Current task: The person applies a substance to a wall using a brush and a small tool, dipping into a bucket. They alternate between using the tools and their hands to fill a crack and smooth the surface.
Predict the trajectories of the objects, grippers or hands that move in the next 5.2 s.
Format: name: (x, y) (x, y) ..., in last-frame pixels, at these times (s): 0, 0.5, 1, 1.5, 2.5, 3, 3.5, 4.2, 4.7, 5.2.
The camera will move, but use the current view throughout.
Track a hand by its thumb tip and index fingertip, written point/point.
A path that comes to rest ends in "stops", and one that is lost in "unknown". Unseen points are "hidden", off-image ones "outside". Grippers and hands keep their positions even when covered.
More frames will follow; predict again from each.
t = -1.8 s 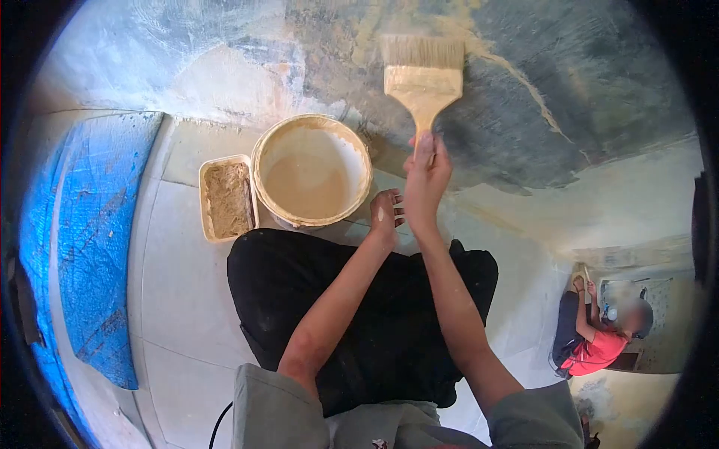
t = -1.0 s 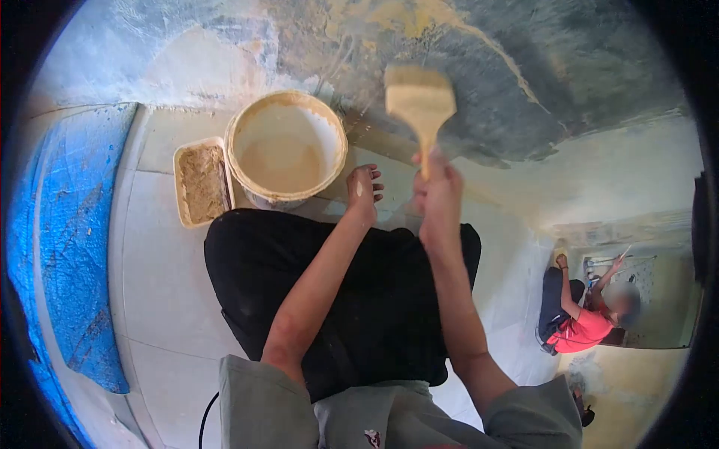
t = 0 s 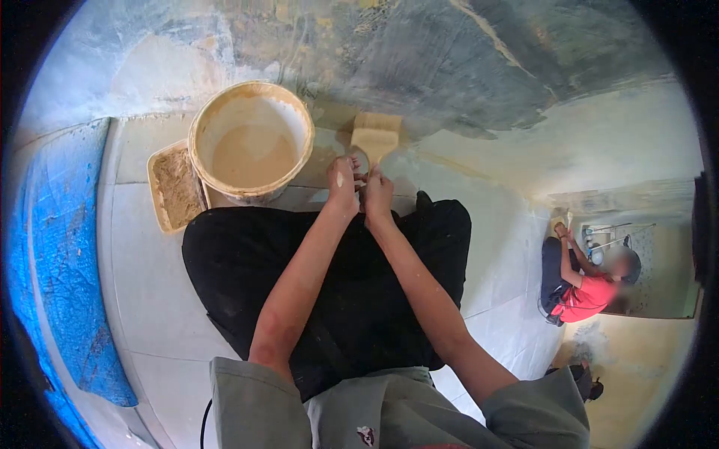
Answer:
wide paintbrush with red-tipped handle: (375, 141) (375, 125) (533, 18) (357, 79) (277, 157) stops
small flat scraper tool: (204, 194) (204, 194) (204, 194) (204, 194) hidden hidden hidden hidden (138, 160) (360, 143)
left hand: (348, 158)/(358, 156) (344, 157)/(353, 155) (342, 156)/(351, 154) (351, 152)/(362, 151) (342, 151)/(348, 147) (338, 151)/(347, 148) (344, 152)/(351, 148) (341, 151)/(350, 147) (345, 152)/(350, 149) (350, 139)/(362, 138)
right hand: (379, 162)/(365, 176) (391, 128)/(386, 136) (575, 25)/(551, 30) (358, 116)/(339, 139) (168, 196)/(171, 191) (184, 177)/(188, 163) (182, 182)/(179, 172) (183, 174)/(181, 157) (156, 136)/(151, 127) (356, 139)/(359, 124)

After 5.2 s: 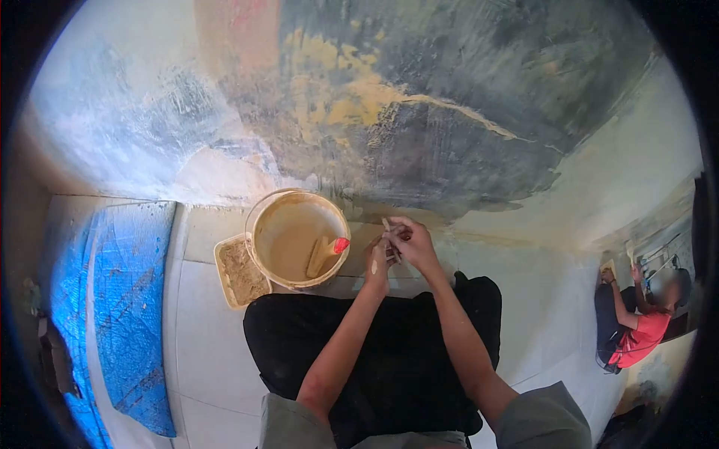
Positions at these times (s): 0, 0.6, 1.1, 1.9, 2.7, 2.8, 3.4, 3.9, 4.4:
small flat scraper tool: (391, 238) (393, 232) (398, 233) (396, 232) (393, 119) (422, 92) (409, 100) (428, 102) (402, 107)
left hand: (383, 235)/(395, 232) (392, 238)/(393, 228) (394, 232)/(399, 225) (394, 227)/(394, 221) (366, 226)/(377, 219) (364, 227)/(376, 221) (367, 231)/(379, 225) stops
right hand: (388, 234)/(390, 220) (392, 227)/(395, 225) (397, 225)/(395, 223) (400, 229)/(396, 217) (389, 152)/(384, 114) (376, 169)/(374, 129) (370, 156)/(373, 114) (365, 151)/(389, 112) (369, 135)/(389, 101)

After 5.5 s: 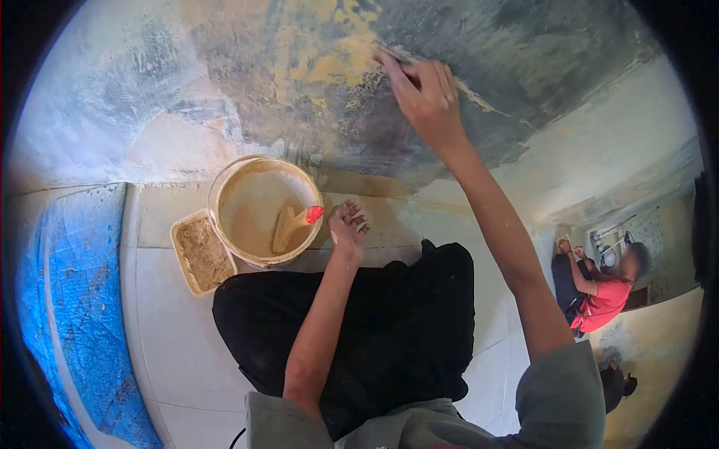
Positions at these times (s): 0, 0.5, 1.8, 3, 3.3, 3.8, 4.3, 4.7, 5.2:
small flat scraper tool: (402, 62) (400, 59) (390, 50) (398, 61) (436, 100) (396, 80) (385, 71) (444, 86) (461, 91)
left hand: (344, 206)/(352, 200) (344, 206)/(350, 202) (345, 204)/(350, 200) (352, 214)/(359, 210) (352, 223)/(354, 215) (354, 225)/(356, 216) (350, 217)/(356, 215) (353, 223)/(357, 215) (348, 217)/(356, 213)
right hand: (403, 77)/(386, 59) (405, 76)/(388, 61) (392, 63)/(377, 45) (402, 72)/(385, 58) (434, 103)/(419, 90) (399, 90)/(405, 67) (376, 88)/(387, 62) (431, 87)/(451, 75) (446, 93)/(463, 77)

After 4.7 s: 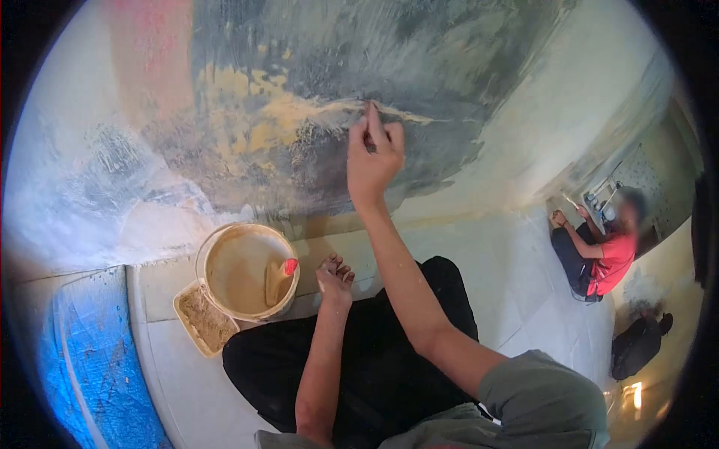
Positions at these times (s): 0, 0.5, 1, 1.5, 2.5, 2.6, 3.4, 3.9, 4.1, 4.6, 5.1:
small flat scraper tool: (370, 118) (387, 117) (342, 112) (312, 121) (307, 104) (334, 115) (332, 119) (263, 205) (233, 250) (179, 356) (314, 123)
left hand: (332, 263)/(334, 256) (326, 259)/(334, 254) (326, 258)/(333, 253) (327, 257)/(333, 251) (329, 258)/(337, 251) (328, 260)/(333, 253) (322, 255)/(327, 250) (348, 288)/(363, 289) (341, 304)/(354, 304) (332, 251)/(340, 248) (329, 253)/(336, 248)
right hand: (358, 123)/(372, 105) (375, 123)/(384, 103) (334, 120)/(341, 103) (306, 134)/(302, 120) (319, 112)/(298, 108) (336, 123)/(317, 114) (329, 120)/(314, 116) (92, 432)/(87, 427) outside (210, 356)/(206, 352) (332, 135)/(302, 124)

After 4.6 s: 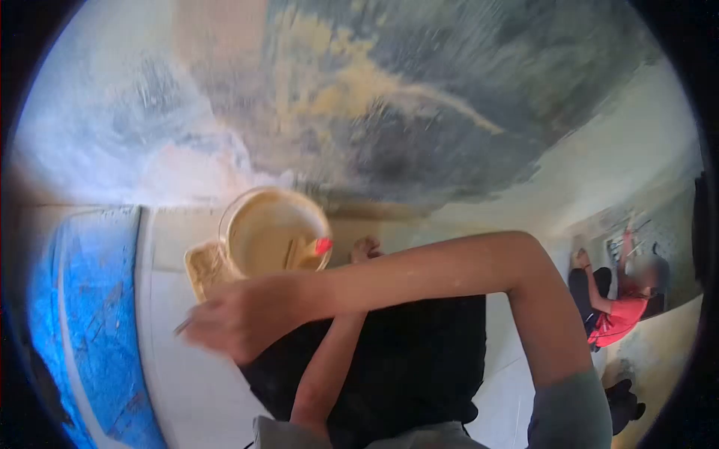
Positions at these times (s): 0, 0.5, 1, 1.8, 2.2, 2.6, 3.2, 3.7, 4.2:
small flat scraper tool: (184, 327) (392, 102) (405, 92) (444, 80) (392, 84) (392, 62) (361, 25) (385, 203) (383, 217)
left hand: (367, 238)/(375, 237) (363, 240)/(371, 236) (363, 243)/(372, 239) (355, 243)/(365, 240) (353, 237)/(361, 234) (357, 242)/(363, 238) (364, 242)/(371, 238) (364, 228)/(375, 227) (400, 233)/(382, 220)
right hand: (220, 332)/(216, 327) (408, 120)/(381, 99) (421, 109)/(401, 93) (453, 92)/(437, 69) (403, 102)/(383, 83) (424, 76)/(389, 66) (389, 41)/(347, 27) (388, 210)/(381, 195) (390, 219)/(387, 206)

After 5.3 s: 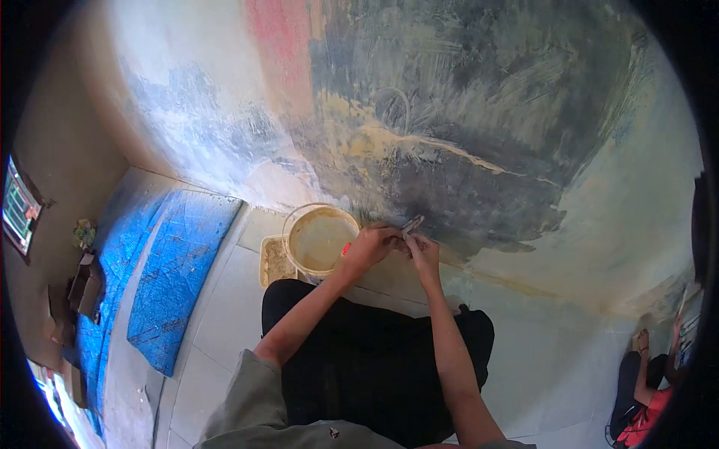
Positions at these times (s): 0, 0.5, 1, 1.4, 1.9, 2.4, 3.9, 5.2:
small flat scraper tool: (410, 227) (325, 97) (323, 94) (350, 102) (357, 101) (363, 101) (381, 110) (367, 105)
left hand: (391, 238)/(398, 231) (343, 128)/(336, 104) (334, 118)/(324, 104) (341, 117)/(337, 104) (314, 98)/(310, 92) (347, 120)/(351, 109) (362, 123)/(366, 118) (351, 120)/(353, 113)
right hand: (408, 235)/(403, 238) (406, 234)/(400, 236) (402, 236)/(396, 238) (397, 240)/(393, 242) (389, 250)/(391, 250) (387, 253)/(390, 249) (384, 263)/(389, 261) (384, 267)/(388, 265)

